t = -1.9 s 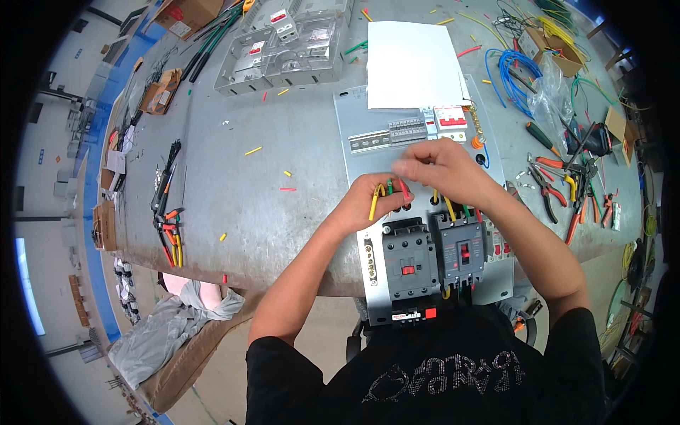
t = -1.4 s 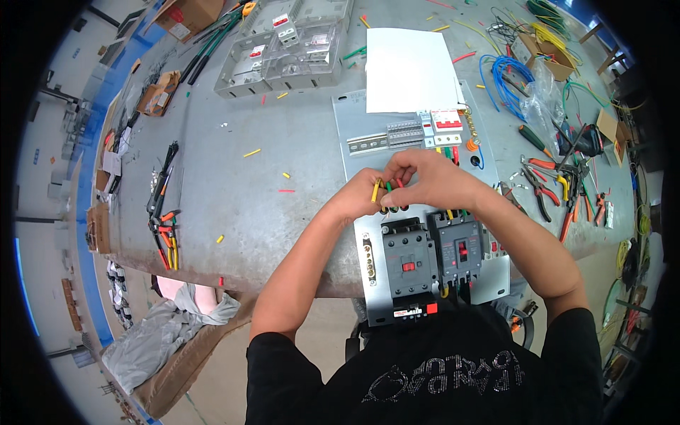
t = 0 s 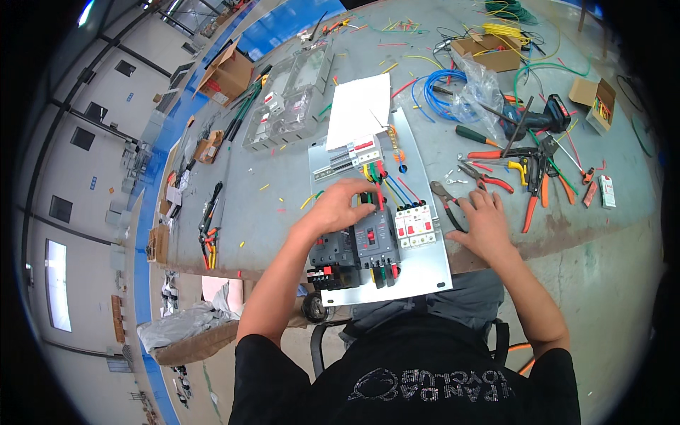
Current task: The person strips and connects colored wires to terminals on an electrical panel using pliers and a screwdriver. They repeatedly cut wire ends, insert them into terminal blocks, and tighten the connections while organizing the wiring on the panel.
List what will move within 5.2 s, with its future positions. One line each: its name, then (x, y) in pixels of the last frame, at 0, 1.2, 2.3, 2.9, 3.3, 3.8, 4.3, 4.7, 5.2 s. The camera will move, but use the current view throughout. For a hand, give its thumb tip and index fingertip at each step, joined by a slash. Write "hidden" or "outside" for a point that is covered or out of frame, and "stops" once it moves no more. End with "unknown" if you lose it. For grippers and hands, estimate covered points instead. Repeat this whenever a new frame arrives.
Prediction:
black-handled cable cutter: (446, 199) (497, 162) (389, 156) (388, 161) (388, 163) (384, 166) (386, 164) (387, 162) (395, 160)
thick red wire: (380, 199) (374, 193) (367, 186) (362, 186) stops
left hand: (371, 210)/(374, 190) (379, 188)/(383, 185) (381, 176)/(381, 174) (380, 179)/(380, 180) (382, 181)/(385, 180) (383, 179)/(384, 180) (383, 179)/(384, 180) (383, 178)/(386, 176) (384, 176)/(388, 175)
right hand: (452, 235)/(462, 201) (490, 178)/(472, 176) (423, 152)/(378, 136) (426, 158)/(381, 139) (427, 167)/(380, 145) (420, 170)/(373, 150) (419, 166)/(377, 147) (417, 161)/(383, 135) (414, 153)/(402, 142)

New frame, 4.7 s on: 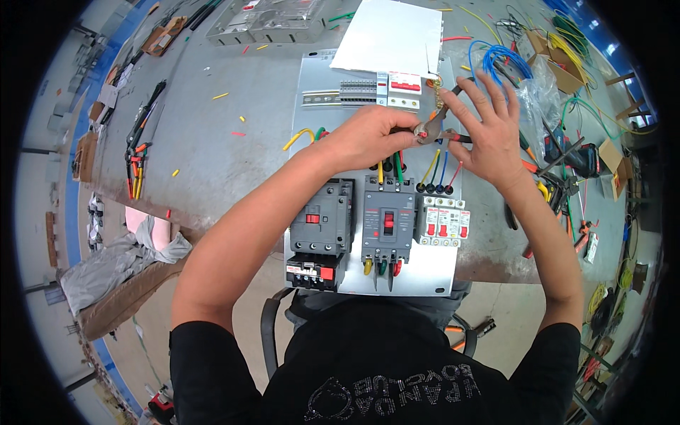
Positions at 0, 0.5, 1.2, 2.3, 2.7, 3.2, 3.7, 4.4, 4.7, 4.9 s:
black-handled cable cutter: (438, 126) (440, 125) (510, 128) (416, 120) (418, 124) (420, 123) (419, 138) (530, 121) (527, 130) (519, 129)
thick green wire: (398, 167) (398, 167) (393, 167) (398, 143) (390, 152) (389, 155) (399, 154) (395, 161) stops
left hand: (417, 141)/(417, 138) (417, 138)/(418, 136) (381, 173)/(399, 165) (393, 140)/(397, 128) (394, 140)/(397, 128) (397, 138)/(398, 127) (398, 154)/(401, 141) (386, 161)/(408, 155) stops
right hand: (462, 137)/(447, 89) (457, 124)/(455, 106) (494, 136)/(487, 126) (445, 121)/(401, 86) (440, 126)/(411, 89) (440, 119)/(424, 90) (449, 131)/(423, 101) (516, 131)/(505, 104) (515, 152)/(511, 115) (506, 155)/(503, 117)

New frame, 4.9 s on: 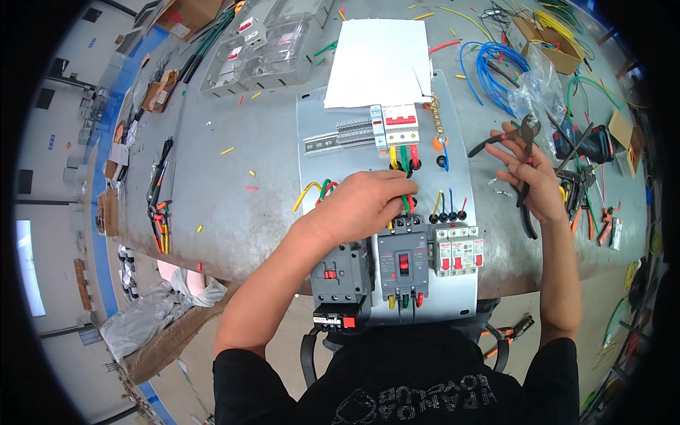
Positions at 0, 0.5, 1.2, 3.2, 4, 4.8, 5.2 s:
black-handled cable cutter: (524, 135) (512, 134) (418, 167) (410, 176) (410, 176) (414, 170) (417, 170)
left hand: (395, 204)/(413, 190) (407, 206)/(409, 188) (404, 194)/(406, 186) (400, 186)/(405, 177) (403, 185)/(410, 176) (403, 183)/(409, 172) (406, 186)/(405, 183)
right hand: (514, 166)/(506, 124) (493, 160)/(486, 119) (447, 147)/(389, 124) (435, 174)/(404, 139) (433, 173)/(406, 129) (454, 155)/(427, 120) (452, 152)/(435, 134)

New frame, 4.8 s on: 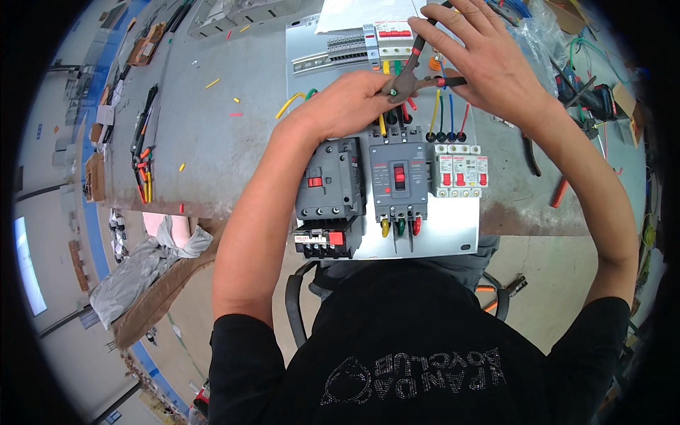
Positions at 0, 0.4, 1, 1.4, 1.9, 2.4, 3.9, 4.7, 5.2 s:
black-handled cable cutter: (409, 80) (412, 82) (515, 47) (519, 55) (472, 43) (424, 83) (391, 87) (398, 89) (401, 79)
thick yellow wire: (382, 125) (382, 125) (382, 125) (379, 114) (386, 123) (383, 107) (373, 108) (373, 105) (370, 102)
left hand: (398, 99)/(404, 92) (401, 101)/(400, 101) (374, 109)/(395, 85) (374, 116)/(386, 92) (374, 113)/(385, 101) (377, 105)/(382, 104) (367, 102)/(385, 104) (367, 101)/(380, 104) (369, 97)/(377, 99)
right hand: (453, 69)/(423, 28) (450, 69)/(432, 45) (496, 71)/(498, 79) (499, 72)/(496, 88) (464, 64)/(454, 39) (455, 75)/(399, 48) (435, 68)/(379, 51) (440, 85)/(394, 42) (436, 66)/(403, 39)

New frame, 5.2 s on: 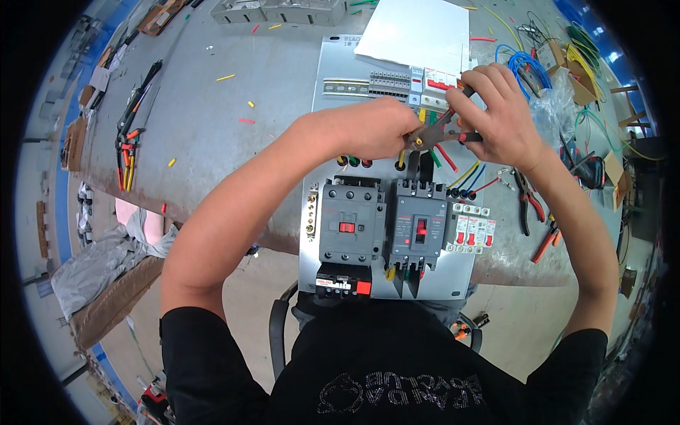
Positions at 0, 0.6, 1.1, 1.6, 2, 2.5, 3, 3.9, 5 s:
black-handled cable cutter: (437, 132) (513, 80) (521, 106) (443, 122) (434, 123) (437, 128) (447, 123) (460, 123) (435, 129)
left hand: (399, 140)/(404, 143) (402, 150)/(414, 137) (401, 150)/(410, 143) (416, 143)/(411, 146) (415, 145)/(415, 146) (415, 149)/(414, 145) (421, 142)/(425, 141) (429, 136)/(435, 137) (434, 127)/(445, 128)
right hand: (469, 126)/(453, 96) (499, 105)/(501, 100) (510, 125)/(495, 103) (473, 126)/(434, 83) (467, 120)/(420, 81) (469, 125)/(420, 87) (475, 126)/(429, 86) (474, 138)/(458, 101) (420, 177)/(474, 156)

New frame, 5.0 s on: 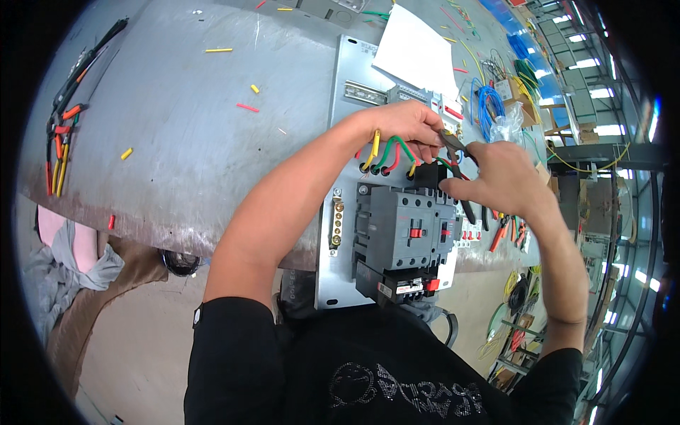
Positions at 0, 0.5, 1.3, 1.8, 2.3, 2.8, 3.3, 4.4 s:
black-handled cable cutter: (459, 149) (464, 147) (456, 132) (458, 141) (456, 143) (460, 143) (570, 133) (451, 139)
left hand: (439, 144)/(444, 145) (441, 143)/(441, 143) (438, 155)/(440, 156) (438, 147)/(436, 149) (441, 146)/(437, 151) (441, 147)/(439, 151) (435, 166)/(431, 160) (435, 155)/(425, 149)
right hand: (451, 187)/(482, 172) (473, 182)/(482, 151) (458, 132)/(452, 115) (465, 149)/(463, 135) (458, 160)/(448, 151) (459, 155)/(456, 140) (553, 138)/(546, 118) (463, 148)/(452, 112)

